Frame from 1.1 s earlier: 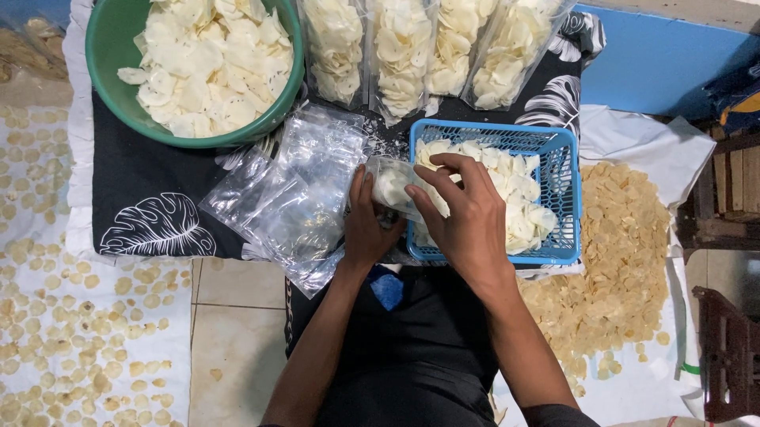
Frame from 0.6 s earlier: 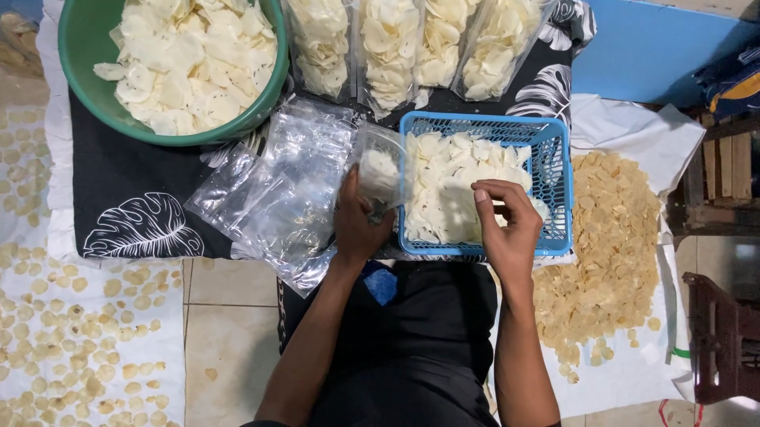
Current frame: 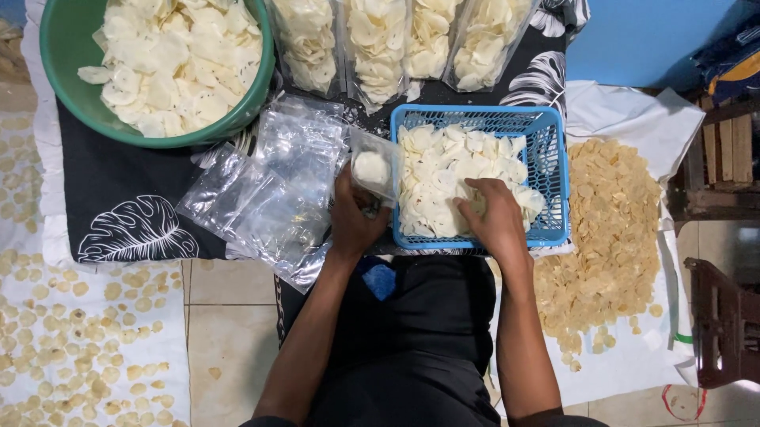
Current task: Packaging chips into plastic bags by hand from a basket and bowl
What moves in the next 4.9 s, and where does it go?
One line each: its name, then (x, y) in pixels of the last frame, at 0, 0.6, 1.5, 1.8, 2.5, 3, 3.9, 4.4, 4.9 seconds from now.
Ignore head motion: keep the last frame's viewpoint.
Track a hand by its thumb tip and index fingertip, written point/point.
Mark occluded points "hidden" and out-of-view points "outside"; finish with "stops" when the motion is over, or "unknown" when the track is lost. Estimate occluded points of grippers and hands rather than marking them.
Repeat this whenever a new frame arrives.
clear plastic bag partly filled with chips: (373, 168) (372, 169) (376, 178) (382, 177) (369, 187) (373, 170) (383, 181) stops
small bunch of white chips: hidden (474, 182) (426, 171) hidden hidden hidden hidden hidden hidden
small bunch of white chips: hidden hidden hidden hidden hidden hidden (439, 202) (422, 191) hidden
left hand: (389, 202)/(346, 163) (390, 206)/(349, 163) (391, 202)/(356, 168) (391, 203)/(358, 169) (391, 209)/(354, 164) (390, 211)/(356, 164) (389, 202)/(361, 166) stops
right hand: (459, 203)/(467, 185) (486, 184)/(485, 169) (439, 175)/(437, 161) (422, 175)/(412, 164) (454, 191)/(458, 176) (452, 184)/(457, 183) (442, 210)/(443, 193) (431, 200)/(436, 195) (420, 190)/(417, 172)

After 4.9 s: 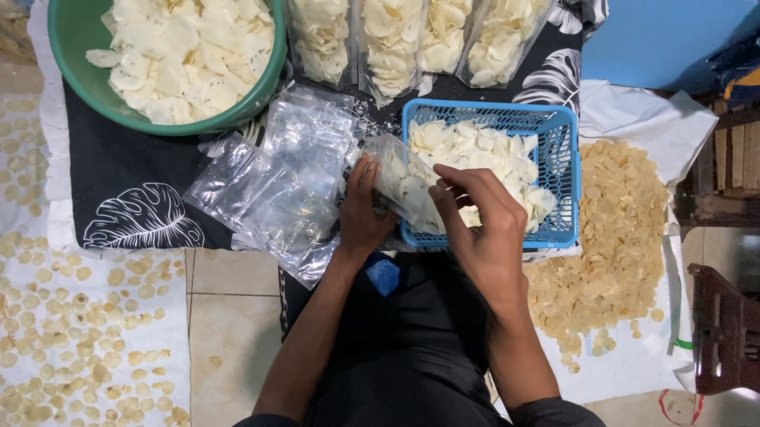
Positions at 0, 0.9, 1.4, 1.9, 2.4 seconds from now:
clear plastic bag partly filled with chips: (398, 177) (385, 162) (392, 171) stops
small bunch of white chips: hidden (453, 180) (442, 193) (459, 186) (444, 165)
right hand: (437, 184)/(435, 166) (450, 189)/(464, 172) (445, 201)/(446, 179) (466, 184)/(471, 181) (458, 167)/(454, 168)

